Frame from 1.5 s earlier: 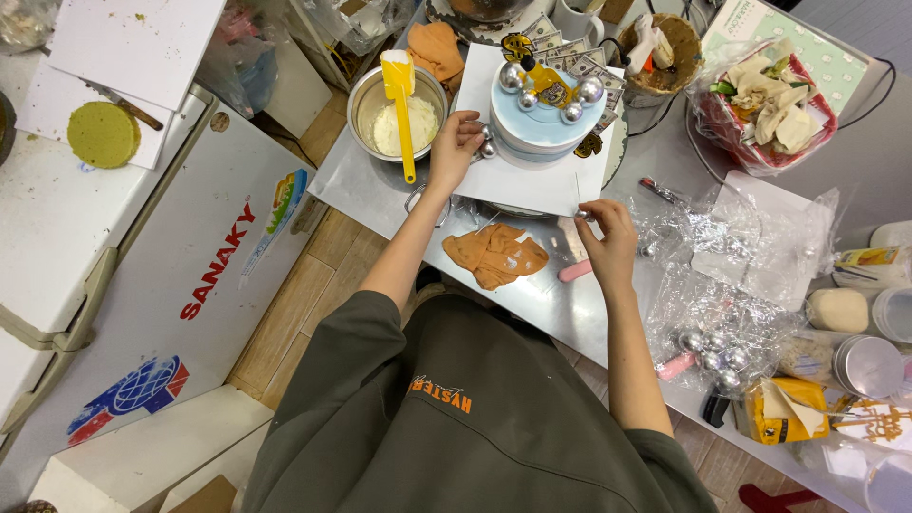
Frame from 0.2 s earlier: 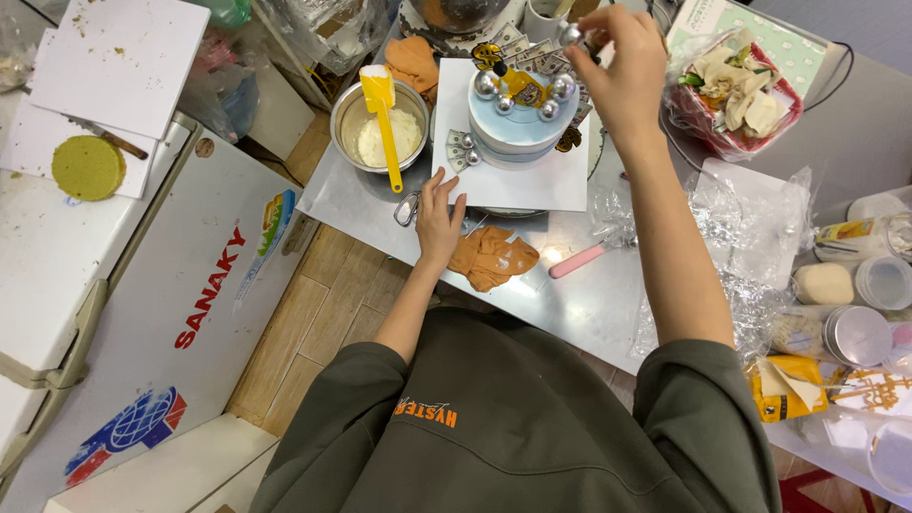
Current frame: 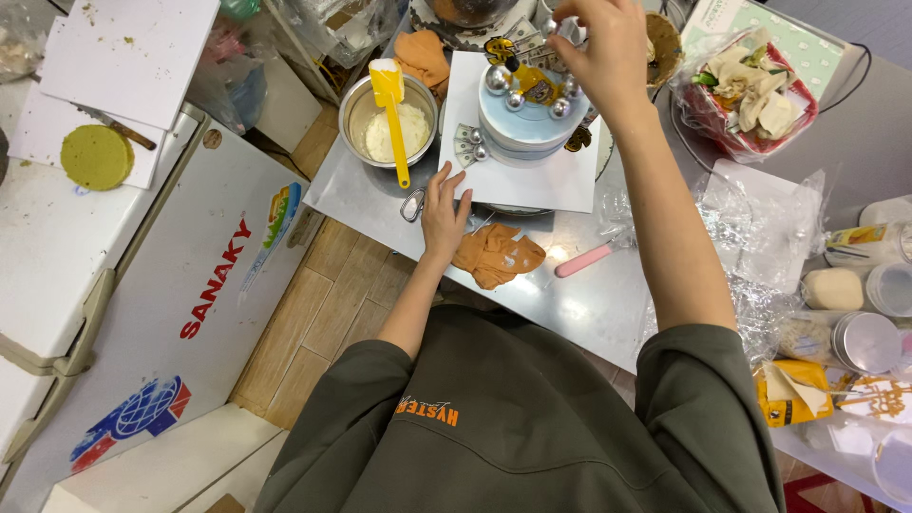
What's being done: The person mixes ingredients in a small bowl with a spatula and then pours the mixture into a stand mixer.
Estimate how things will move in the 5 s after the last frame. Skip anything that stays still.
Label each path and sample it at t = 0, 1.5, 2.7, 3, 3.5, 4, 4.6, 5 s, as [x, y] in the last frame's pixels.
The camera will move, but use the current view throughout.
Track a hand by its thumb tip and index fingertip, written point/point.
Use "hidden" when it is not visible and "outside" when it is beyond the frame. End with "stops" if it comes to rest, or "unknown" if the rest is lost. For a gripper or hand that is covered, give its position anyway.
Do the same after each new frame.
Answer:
clear plastic bag of silver balls: [720, 235] [720, 235] [720, 235] [711, 214] [733, 198] [680, 295] [646, 305] [620, 304]
left hand: [470, 191]/[461, 175] [531, 238]/[539, 202] [496, 221]/[502, 194] [495, 225]/[500, 198] [503, 231]/[510, 203] [627, 280]/[642, 243] [614, 301]/[627, 280] [595, 299]/[606, 272]
right hand: [557, 40]/[566, 23] [600, 212]/[601, 194] [633, 240]/[660, 222] [692, 200]/[732, 195] [725, 179]/[742, 176] [721, 314]/[738, 293] [653, 310]/[672, 295] [653, 296]/[679, 286]

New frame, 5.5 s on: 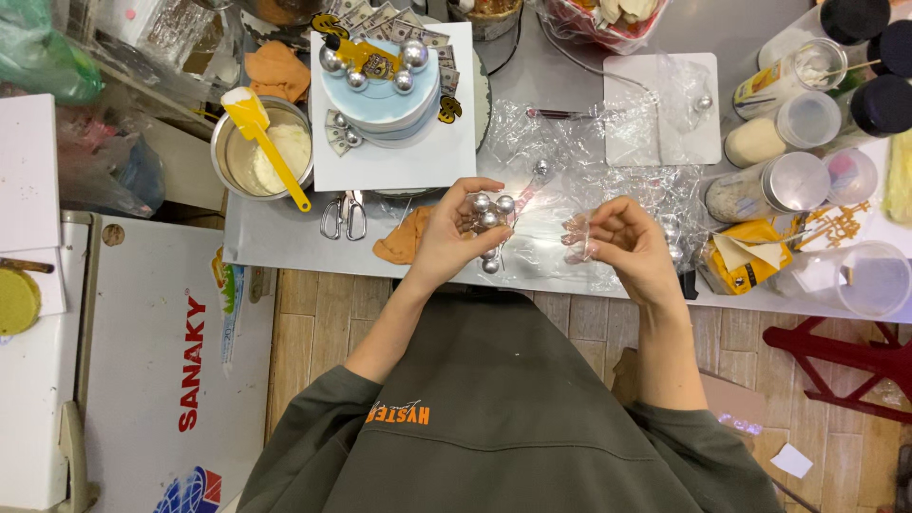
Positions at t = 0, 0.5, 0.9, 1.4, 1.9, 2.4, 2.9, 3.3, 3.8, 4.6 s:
silver ball topper: hidden [516, 206] [527, 213] [538, 216] [552, 227] [699, 210] [598, 232] [557, 245] [491, 258] [392, 279]
clear plastic bag of silver balls: [516, 231] [518, 237] [514, 245] [519, 245] [526, 243] [562, 202] [555, 221] [550, 236] stops
left hand: [508, 234]/[499, 189] [515, 229]/[512, 191] [517, 225]/[512, 222] [522, 209]/[520, 211] [529, 219]/[523, 200] [559, 173]/[541, 137] [577, 237]/[581, 224] [518, 266]/[518, 256] [431, 283]/[433, 275] [327, 285]/[341, 283]
right hand: [589, 245]/[599, 225] [576, 256]/[551, 233] [535, 242]/[540, 214] [541, 243]/[546, 227] [549, 241]/[555, 217] [692, 219]/[722, 205] [596, 244]/[609, 225] [541, 255]/[541, 235] [451, 272]/[445, 251] [328, 286]/[319, 281]

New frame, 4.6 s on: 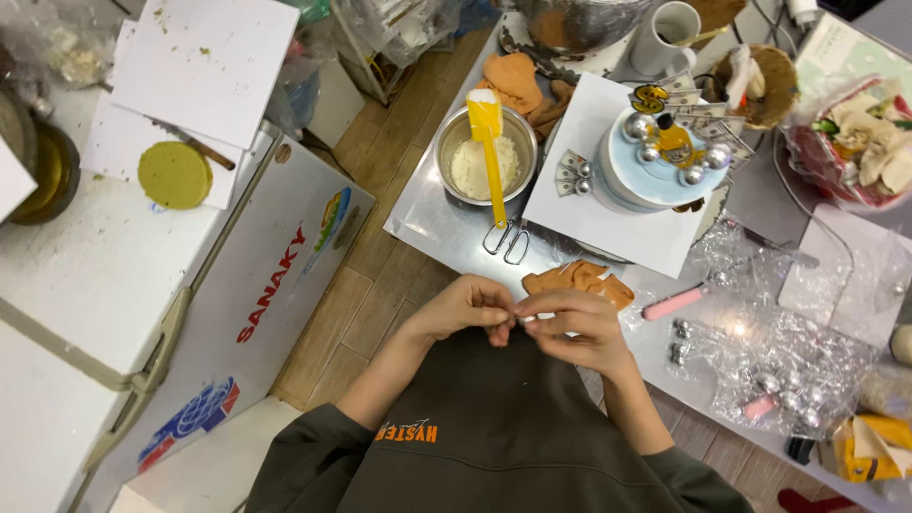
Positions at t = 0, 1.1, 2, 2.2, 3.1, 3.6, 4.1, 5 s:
yellow spatula: [490, 152] [490, 152] [449, 129] [453, 134] outside outside [562, 6] [563, 43]
blue decorated cake on white board: [643, 168] [643, 168] [643, 168] [643, 168] [586, 148] [636, 195] [656, 192] [663, 189]
round cake turntable: [641, 188] [641, 188] [641, 188] [641, 188] [580, 166] [620, 209] [647, 210] [647, 214]
silver ball topper: [526, 318] [649, 229] [625, 220] [625, 220] [625, 220] hidden hidden hidden
left hand: [507, 316]/[516, 318] [380, 212]/[389, 204] [386, 194]/[389, 179] [394, 194]/[396, 177] [521, 114]/[520, 99] [562, 168]/[567, 135] [578, 188]/[575, 155] [450, 196]/[462, 186]
right hand: [531, 329]/[534, 325] [643, 216]/[656, 212] [439, 187]/[461, 162] [453, 182]/[464, 181] outside outside [613, 4]/[605, 11] [585, 85]/[591, 87]

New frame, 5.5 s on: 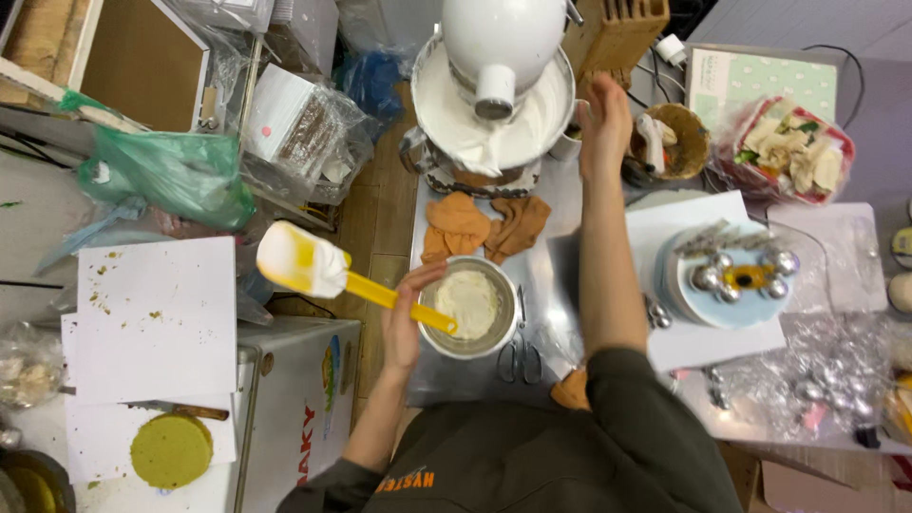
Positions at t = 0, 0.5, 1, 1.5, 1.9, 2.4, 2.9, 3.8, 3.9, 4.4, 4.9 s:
yellow spatula: [352, 282] [363, 281] [376, 286] [377, 314] [465, 263] [510, 141] [517, 156] [543, 149] [522, 148] [531, 166] [572, 159]
left hand: [405, 286]/[442, 275] [409, 277]/[441, 268] [424, 283]/[454, 275] [427, 314]/[453, 282] [489, 360]/[490, 299] [458, 362]/[454, 324] [469, 372]/[467, 332] [484, 388]/[484, 345] [484, 389]/[483, 346] [492, 391]/[490, 346] [497, 403]/[496, 356]
right hand: [613, 90]/[596, 79] [558, 21]/[537, 28] [555, 28]/[536, 34] [597, 188]/[584, 195] [547, 298]/[533, 286] [529, 145]/[535, 143] [578, 183]/[568, 169] [599, 146]/[592, 136] [574, 145]/[569, 136] [595, 201]/[563, 177] [615, 197]/[606, 200]

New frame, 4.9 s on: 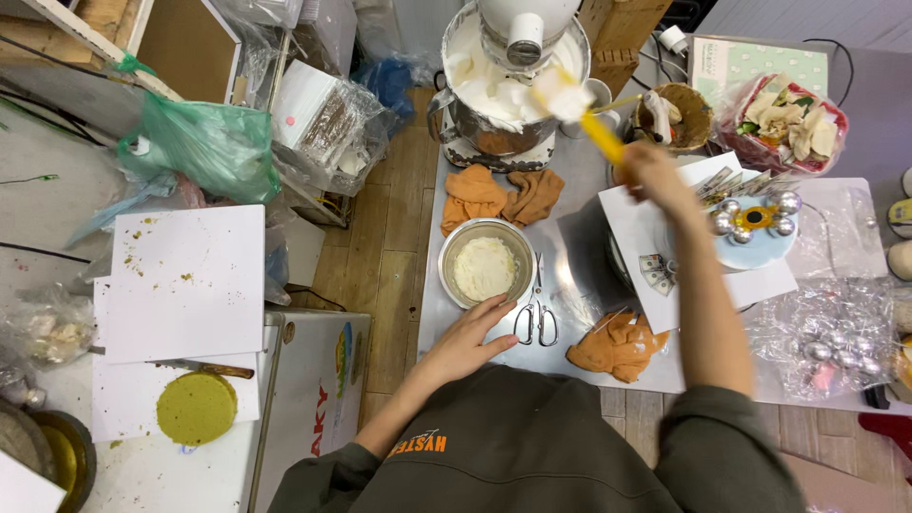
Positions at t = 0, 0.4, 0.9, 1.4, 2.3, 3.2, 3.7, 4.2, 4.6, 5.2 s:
yellow spatula: [587, 121] [584, 152] [573, 116] [597, 141] [516, 279] [507, 264] [515, 267] [513, 284] [500, 261] [490, 279]
left hand: [514, 342]/[511, 302] [506, 353]/[502, 318] [505, 369]/[502, 332] [504, 351]/[501, 319] [457, 287]/[436, 259] [447, 274]/[443, 252] [449, 272]/[445, 249] stops
right hand: [626, 157]/[617, 162] [632, 191]/[633, 191] [609, 155]/[588, 128] [628, 178]/[616, 172] [548, 277]/[537, 271] [529, 265]/[523, 257] [532, 256]/[529, 252] [534, 267]/[529, 262] [518, 263]/[516, 262] [512, 275]/[514, 270]

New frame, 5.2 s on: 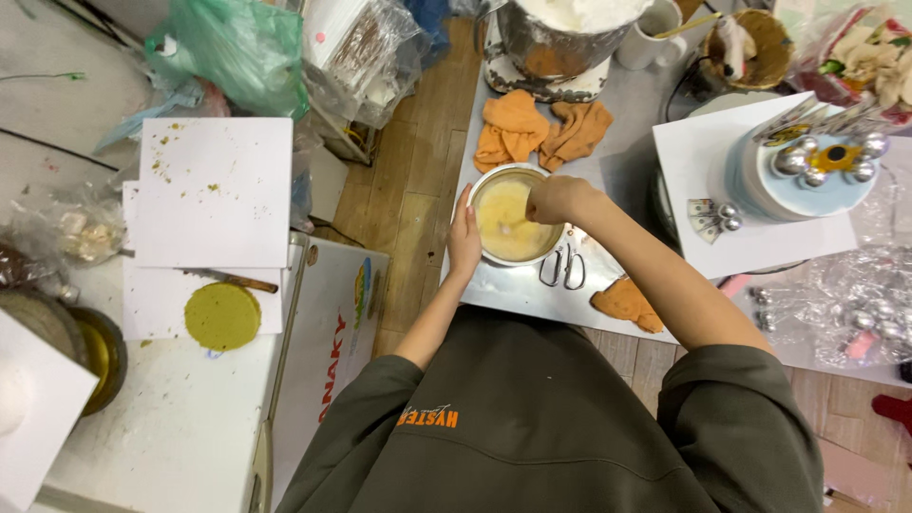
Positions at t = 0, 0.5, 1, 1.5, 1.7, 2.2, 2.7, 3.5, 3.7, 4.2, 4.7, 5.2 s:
yellow spatula: [514, 224] [510, 208] [507, 200] [548, 199] [531, 233] [550, 232] [516, 238] [524, 228] [514, 219] [519, 207] [553, 257] [563, 234]
small metal bowl: [516, 215] [514, 213] [515, 214] [516, 214] [520, 215] [515, 218] [515, 219] [519, 216] [522, 214] [536, 218] stops
left hand: [470, 208]/[469, 185] [466, 205]/[466, 183] [467, 207]/[466, 183] [470, 212]/[466, 187] [475, 215]/[467, 188] [503, 268]/[469, 212] [505, 265]/[471, 224] [511, 263]/[470, 189] [513, 259]/[475, 194] [515, 257]/[492, 224] [529, 262]/[499, 231] [525, 258]/[496, 231]
right hand: [538, 219]/[540, 216] [532, 208]/[526, 206] [532, 202]/[527, 199] [576, 193]/[578, 195] [554, 230]/[557, 242] [570, 233]/[560, 226] [539, 233]/[536, 230] [541, 218]/[542, 216] [534, 217]/[531, 214] [560, 195]/[535, 198] [575, 271]/[564, 270] [584, 227]/[579, 225]

